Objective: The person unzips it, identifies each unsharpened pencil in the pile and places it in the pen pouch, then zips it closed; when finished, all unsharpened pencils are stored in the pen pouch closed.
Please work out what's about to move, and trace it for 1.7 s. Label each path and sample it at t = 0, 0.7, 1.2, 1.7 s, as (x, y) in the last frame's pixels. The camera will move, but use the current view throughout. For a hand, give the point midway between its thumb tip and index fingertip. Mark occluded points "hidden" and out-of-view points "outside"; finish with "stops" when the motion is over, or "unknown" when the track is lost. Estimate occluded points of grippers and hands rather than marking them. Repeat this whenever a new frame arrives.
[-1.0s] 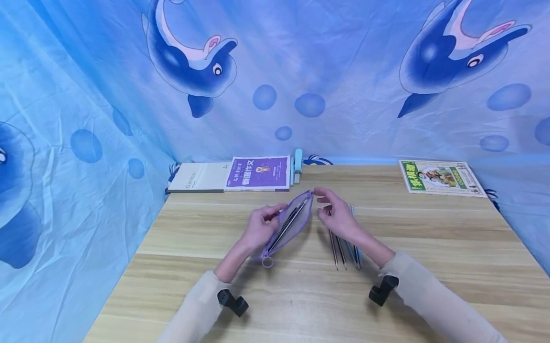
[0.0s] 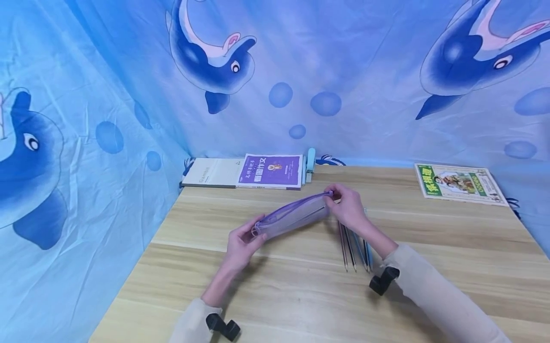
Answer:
right hand: (321, 197) (247, 226) (240, 222) (261, 217)

